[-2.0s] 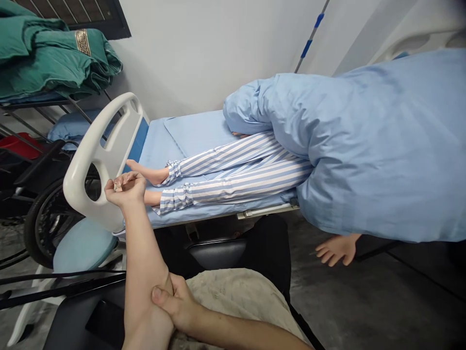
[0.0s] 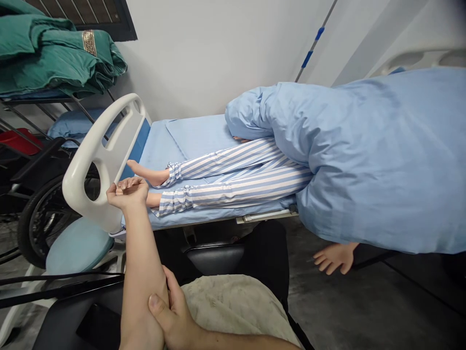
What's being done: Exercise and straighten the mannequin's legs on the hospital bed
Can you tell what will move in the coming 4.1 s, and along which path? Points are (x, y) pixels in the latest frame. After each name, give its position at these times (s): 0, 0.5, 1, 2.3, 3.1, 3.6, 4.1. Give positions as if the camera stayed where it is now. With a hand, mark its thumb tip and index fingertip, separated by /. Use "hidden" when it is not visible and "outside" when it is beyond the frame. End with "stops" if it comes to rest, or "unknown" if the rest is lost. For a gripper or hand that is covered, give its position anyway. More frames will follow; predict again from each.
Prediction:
left hand: (112, 183)/(121, 189) (132, 183)/(139, 190) (155, 178)/(156, 182) (173, 174)/(176, 182) (199, 175)/(197, 183) (217, 174)/(215, 182) (236, 171)/(237, 180)

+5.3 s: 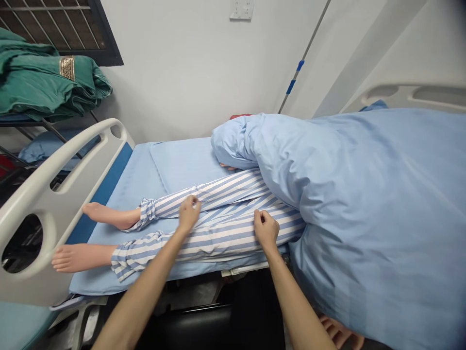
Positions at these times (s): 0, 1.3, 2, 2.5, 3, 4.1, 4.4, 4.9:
mannequin leg in striped pajamas: (207, 196) hidden (198, 200) (200, 201) (201, 198) (194, 202) stops
right hand: (256, 212)/(258, 222) (249, 217)/(250, 224) (201, 215)/(208, 222) (55, 254)/(69, 263) (119, 206)/(122, 220) (143, 192)/(150, 199) stops

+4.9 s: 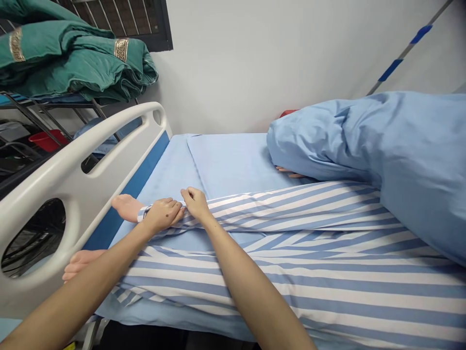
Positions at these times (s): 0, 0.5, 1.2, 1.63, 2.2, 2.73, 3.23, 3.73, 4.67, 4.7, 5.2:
left hand: (183, 208)/(177, 213) (183, 189)/(184, 198) (185, 197)/(186, 205) (197, 183)/(197, 193) (203, 192)/(204, 201) (215, 180)/(217, 190) (220, 185)/(221, 195) (237, 175)/(239, 186) (255, 175)/(257, 184) (255, 176)/(257, 185) (266, 172)/(264, 183)
right hand: (183, 189)/(188, 201) (187, 185)/(190, 196) (189, 191)/(195, 203) (202, 182)/(204, 194) (208, 185)/(212, 196) (221, 178)/(223, 189) (226, 179)/(230, 192) (243, 174)/(245, 184) (262, 170)/(265, 180) (263, 170)/(265, 180) (268, 172)/(266, 185)

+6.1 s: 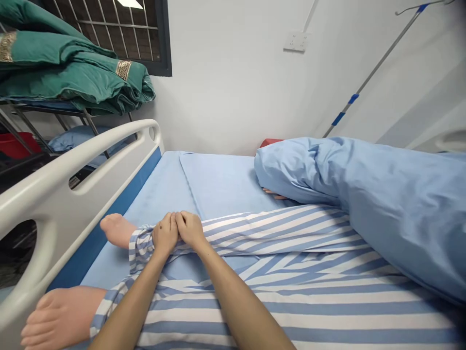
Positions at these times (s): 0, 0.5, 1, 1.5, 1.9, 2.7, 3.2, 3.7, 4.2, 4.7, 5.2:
mannequin leg in striped pajamas: (232, 234) (231, 233) (238, 233) (240, 233) (242, 232) (246, 233) (249, 232) (252, 233) (255, 232) (249, 233) (238, 234)
left hand: (173, 215)/(175, 223) (182, 208)/(183, 218) (197, 207)/(196, 219) (209, 202)/(207, 213) (219, 203)/(218, 214) (233, 200)/(233, 210) (242, 200)/(242, 209) (259, 197)/(261, 206) (266, 198)/(267, 207) (264, 200)/(266, 209) (184, 217)/(181, 227)
right hand: (176, 211)/(179, 224) (188, 204)/(190, 218) (202, 199)/(207, 213) (216, 199)/(217, 213) (226, 197)/(228, 211) (239, 198)/(241, 210) (253, 194)/(253, 207) (267, 194)/(267, 206) (278, 192)/(279, 204) (274, 196)/(275, 208) (265, 200)/(265, 208)

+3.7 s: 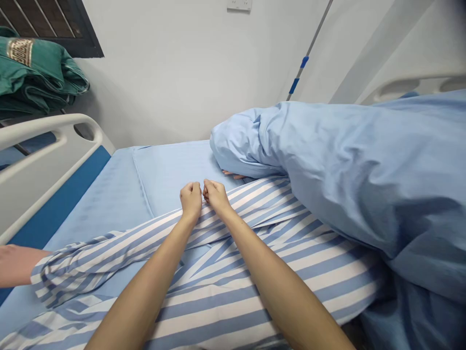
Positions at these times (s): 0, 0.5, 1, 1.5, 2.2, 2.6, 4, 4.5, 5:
mannequin leg in striped pajamas: (200, 313) (200, 313) (200, 313) (200, 313) (200, 313) (200, 313) (200, 313) (200, 313) (203, 295)
mannequin leg in striped pajamas: (183, 228) (186, 228) (183, 228) (174, 232) (151, 239) (157, 237) (182, 230) (175, 235) (154, 251)
left hand: (198, 185)/(199, 195) (206, 185)/(206, 195) (203, 187)/(204, 198) (112, 228)/(110, 240) (98, 222)/(101, 233) (118, 214)/(118, 228) (189, 196)/(189, 207) (79, 284)/(75, 315) (49, 329)/(64, 322)
right hand: (205, 180)/(207, 193) (213, 176)/(216, 190) (215, 180)/(218, 193) (209, 186)/(212, 195) (96, 214)/(103, 231) (117, 209)/(127, 224) (200, 190)/(202, 200) (190, 200)/(193, 207) (2, 348)/outside

